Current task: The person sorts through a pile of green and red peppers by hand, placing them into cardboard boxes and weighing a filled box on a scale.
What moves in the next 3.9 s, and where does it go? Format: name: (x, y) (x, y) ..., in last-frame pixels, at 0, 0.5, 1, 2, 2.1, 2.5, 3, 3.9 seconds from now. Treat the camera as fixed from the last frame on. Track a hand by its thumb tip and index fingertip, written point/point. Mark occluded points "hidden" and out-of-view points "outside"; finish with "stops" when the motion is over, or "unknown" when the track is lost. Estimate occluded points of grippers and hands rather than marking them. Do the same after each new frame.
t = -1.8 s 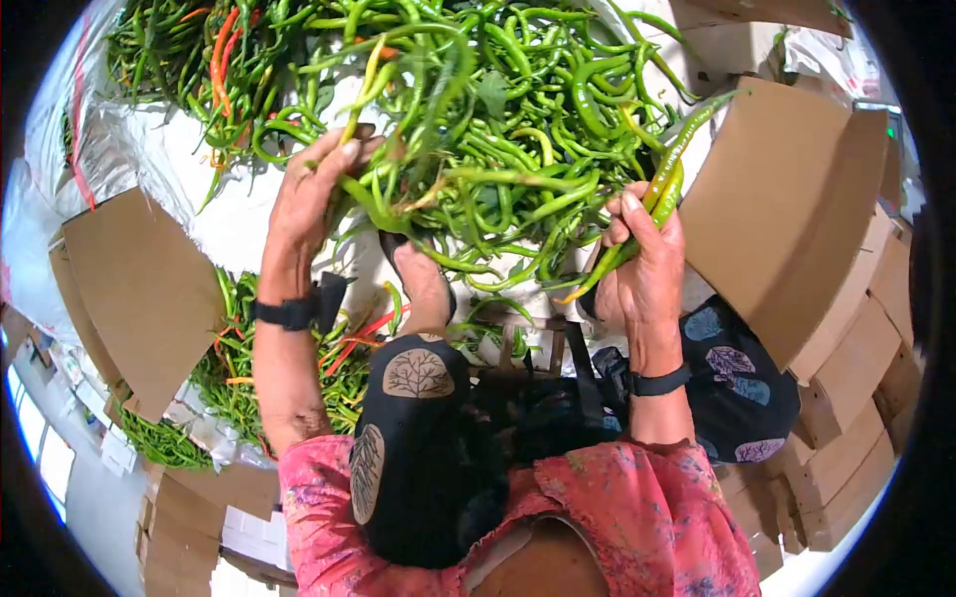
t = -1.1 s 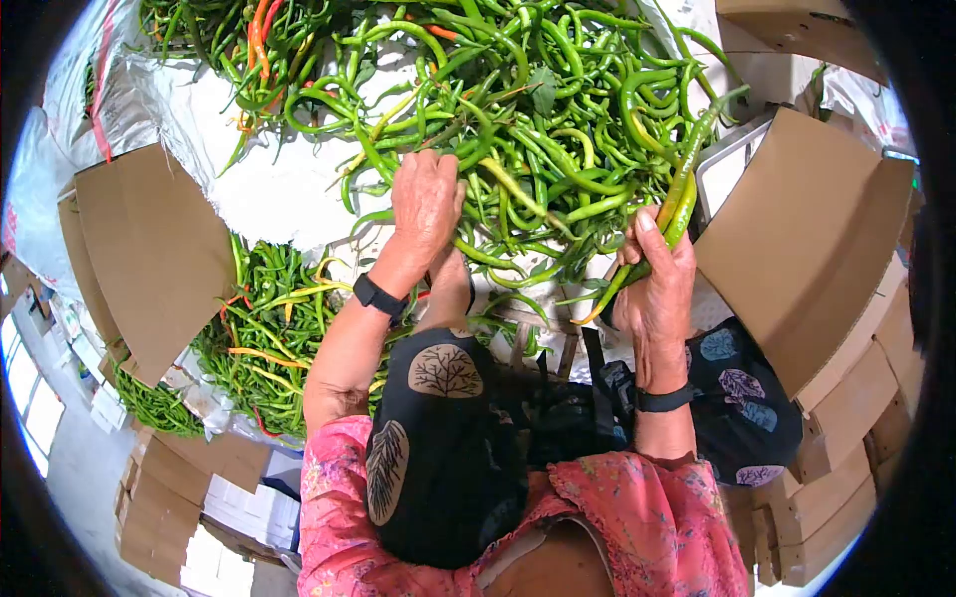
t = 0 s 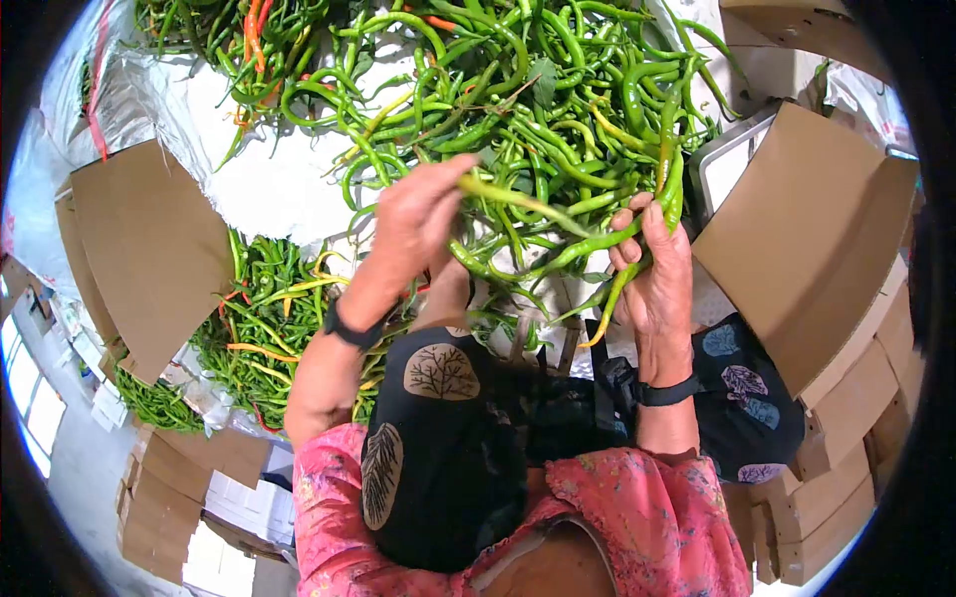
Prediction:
bunch of long green and yellowish peppers: (657, 216) (662, 210) (686, 224) (674, 237) (674, 237) (657, 237) (673, 241) (671, 236)
hooked long green pepper: hidden (472, 56) (499, 90) (656, 145) (655, 143) (643, 151) (667, 153) (670, 154)
thin yellowish pepper: (388, 110) (388, 110) (388, 110) (388, 110) (392, 100) (399, 92) (425, 92) hidden
left hand: (452, 194)/(467, 173) (511, 95)/(482, 64) (509, 90)/(537, 81) (371, 130)/(370, 116) (379, 120)/(376, 111) (397, 130)/(389, 114) (415, 119)/(413, 107) (499, 118)/(484, 99)
right hand: (655, 210)/(635, 204) (647, 212)/(633, 202) (652, 219)/(655, 201) (665, 229)/(669, 197) (667, 231)/(668, 199) (643, 221)/(647, 199) (667, 212)/(667, 193) (659, 217)/(663, 192)

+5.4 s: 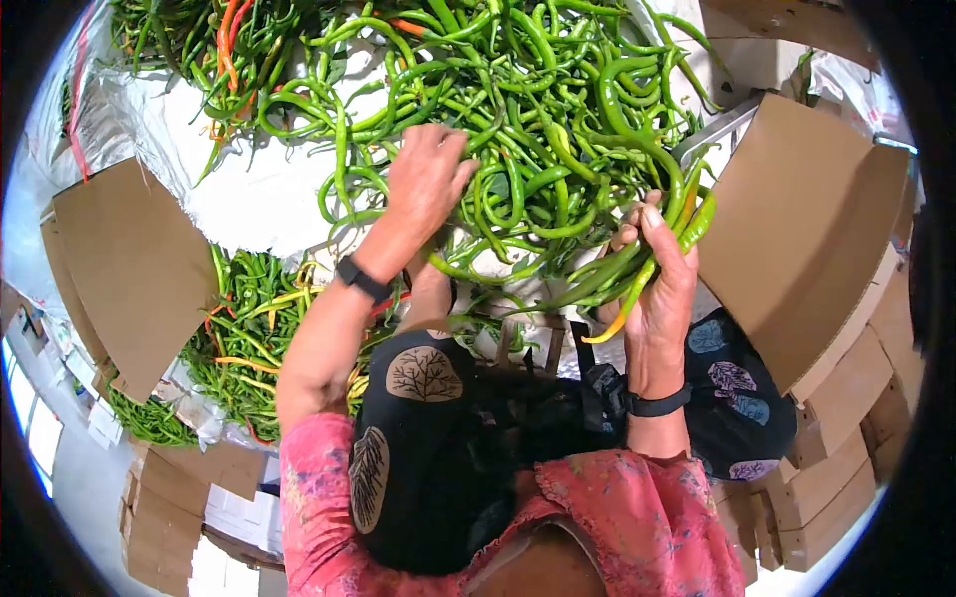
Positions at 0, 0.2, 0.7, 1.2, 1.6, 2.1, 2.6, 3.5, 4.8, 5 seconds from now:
bunch of long green and yellowish peppers: (666, 236) (663, 234) (653, 237) (654, 229) (643, 226) (638, 224) (633, 226) (633, 233) (643, 213) (645, 219)
hooked long green pepper: (662, 155) (657, 159) (650, 164) (648, 154) (630, 149) (627, 153) (620, 150) (620, 153) hidden hidden
small dark green pepper: (481, 137) (501, 137) (347, 315) hidden hidden hidden hidden hidden hidden hidden
long orange and green pepper: (409, 27) (409, 27) (409, 27) (409, 27) (409, 27) (409, 27) (409, 27) (409, 27) (414, 24) (339, 27)
left hand: (473, 158)/(464, 139) (484, 168)/(479, 156) (355, 318)/(358, 303) (439, 154)/(441, 131) (429, 147)/(426, 144) (417, 107)/(409, 87) (397, 120)/(394, 110) (334, 230)/(331, 210) outside (403, 18)/(394, 14)
right hand: (647, 213)/(651, 195) (646, 210)/(649, 193) (642, 212)/(645, 198) (645, 207)/(648, 194) (633, 202)/(636, 191) (626, 205)/(628, 193) (623, 206)/(624, 193) (620, 213)/(625, 196) (625, 201)/(632, 185) (628, 206)/(634, 186)

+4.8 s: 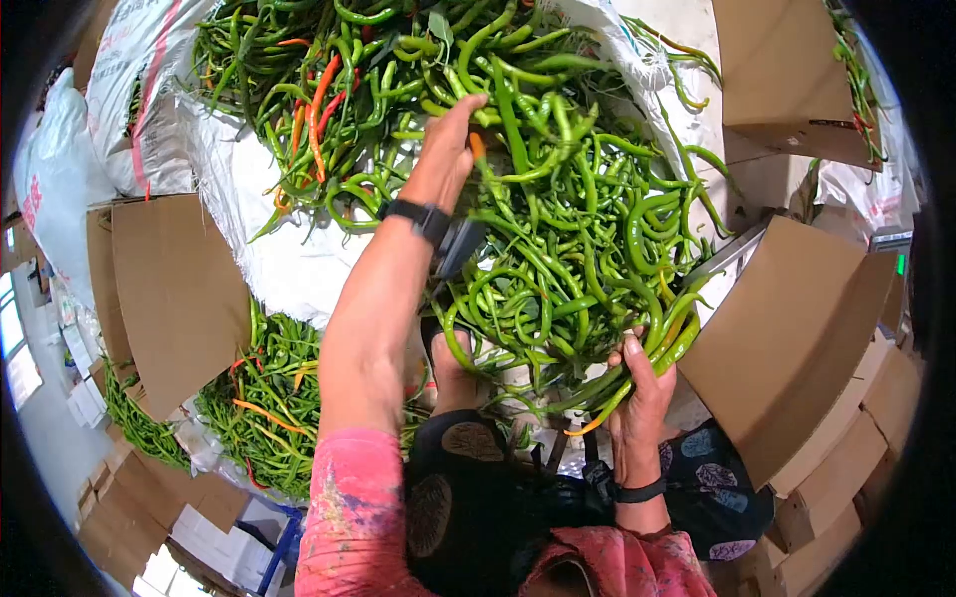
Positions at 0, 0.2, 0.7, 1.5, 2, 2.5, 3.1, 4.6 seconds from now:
bunch of long green and yellowish peppers: (648, 349) (649, 355) (642, 364) (621, 372) (582, 377) (592, 377) (641, 436) hidden
long orange and green pepper: (476, 145) (418, 146) (411, 259) (367, 301) (541, 301) (606, 340) (618, 381) (850, 503)
pair of long green peppers: hidden hidden (436, 284) (436, 284) (436, 284) (424, 235) (366, 362) hidden
left hand: (481, 91)/(482, 97) (483, 166)/(470, 151) (419, 280)/(402, 250) (362, 339)/(328, 307) (483, 376)/(486, 352) (432, 260)/(442, 235) (259, 282)/(306, 265) (730, 586)/(741, 543)
right hand: (635, 341)/(643, 325) (637, 345)/(644, 327) (632, 348)/(639, 332) (607, 360)/(617, 338) (546, 390)/(566, 354) (560, 397)/(571, 357) (636, 433)/(624, 389) unknown

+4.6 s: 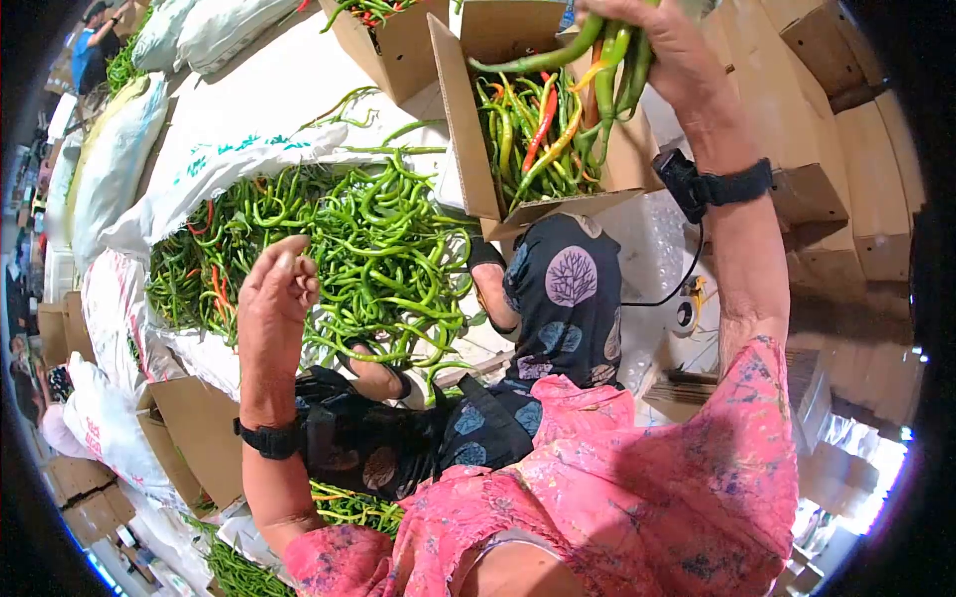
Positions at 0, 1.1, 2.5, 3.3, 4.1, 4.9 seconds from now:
bunch of long green and yellowish peppers: (609, 45) (527, 114) hidden hidden hidden hidden
open cardboard box of peppers: (541, 127) (541, 127) (505, 137) (545, 144) stops
pair of long green peppers: (575, 45) (496, 108) hidden hidden hidden hidden
left hand: (284, 253)/(302, 239) (369, 253)/(377, 239) (416, 170)/(398, 162) (468, 139)/(465, 135) (474, 139)/(471, 138) (473, 146)/(467, 131)
right hand: (604, 4)/(586, 9) (570, 155)/(541, 155) (602, 114)/(594, 106) (634, 134)/(629, 132) (644, 135)/(637, 128) (554, 124)/(558, 92)

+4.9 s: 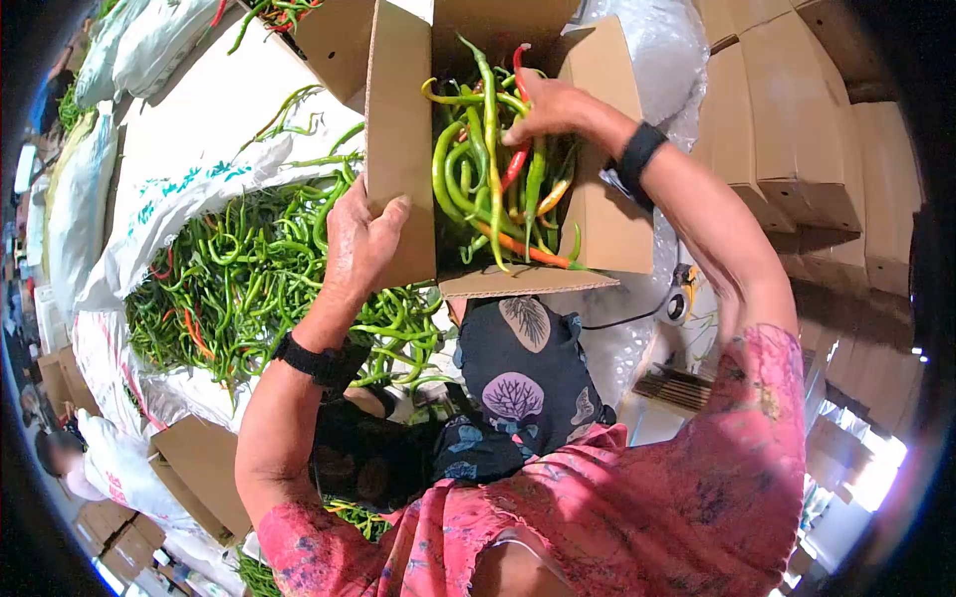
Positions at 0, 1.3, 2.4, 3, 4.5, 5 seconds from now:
left hand: (400, 200)/(394, 174) (392, 201)/(385, 190) (397, 200)/(390, 193) stops
right hand: (513, 135)/(518, 86) (509, 80)/(527, 64) (545, 160)/(554, 135) (518, 267)/(523, 249) (514, 113)/(538, 114) (462, 121)/(484, 92)

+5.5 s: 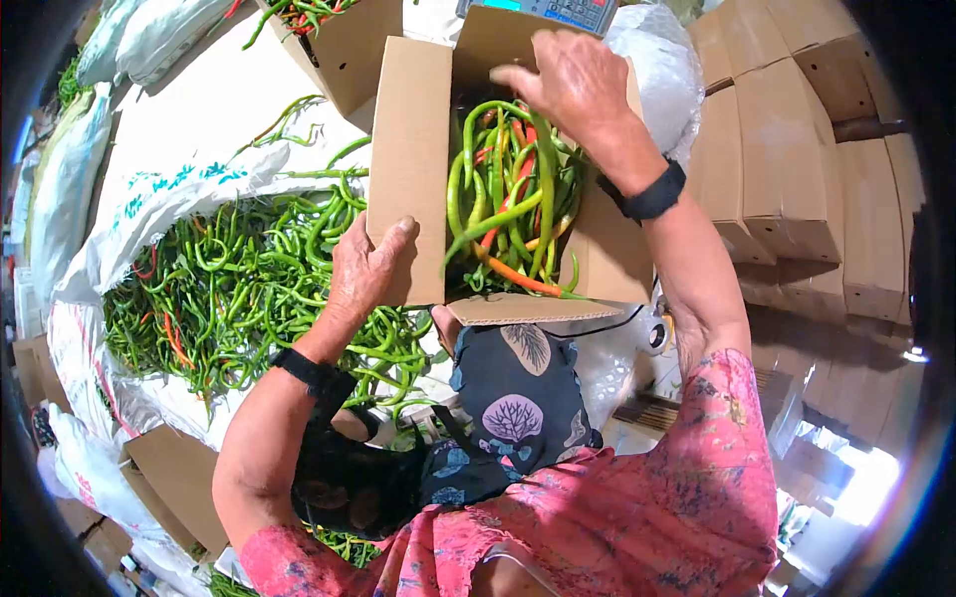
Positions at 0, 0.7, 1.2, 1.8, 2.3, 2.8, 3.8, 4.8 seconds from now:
curved green pepper: (487, 109) (488, 90) (496, 10) (515, 50) (511, 96) hidden hidden hidden
left hand: (408, 225)/(398, 221) (408, 223)/(397, 222) (408, 221)/(400, 222) (406, 223)/(400, 228) (408, 220)/(401, 232) (411, 223)/(406, 224) (355, 181)/(368, 192) (276, 411)/(281, 410)
right hand: (504, 81)/(549, 66) (518, 94)/(517, 94) (530, 28)/(531, 16) (552, 66)/(551, 51) (493, 104)/(489, 88) (554, 177)/(556, 158) (602, 321)/(593, 270) (286, 514)/(280, 499)

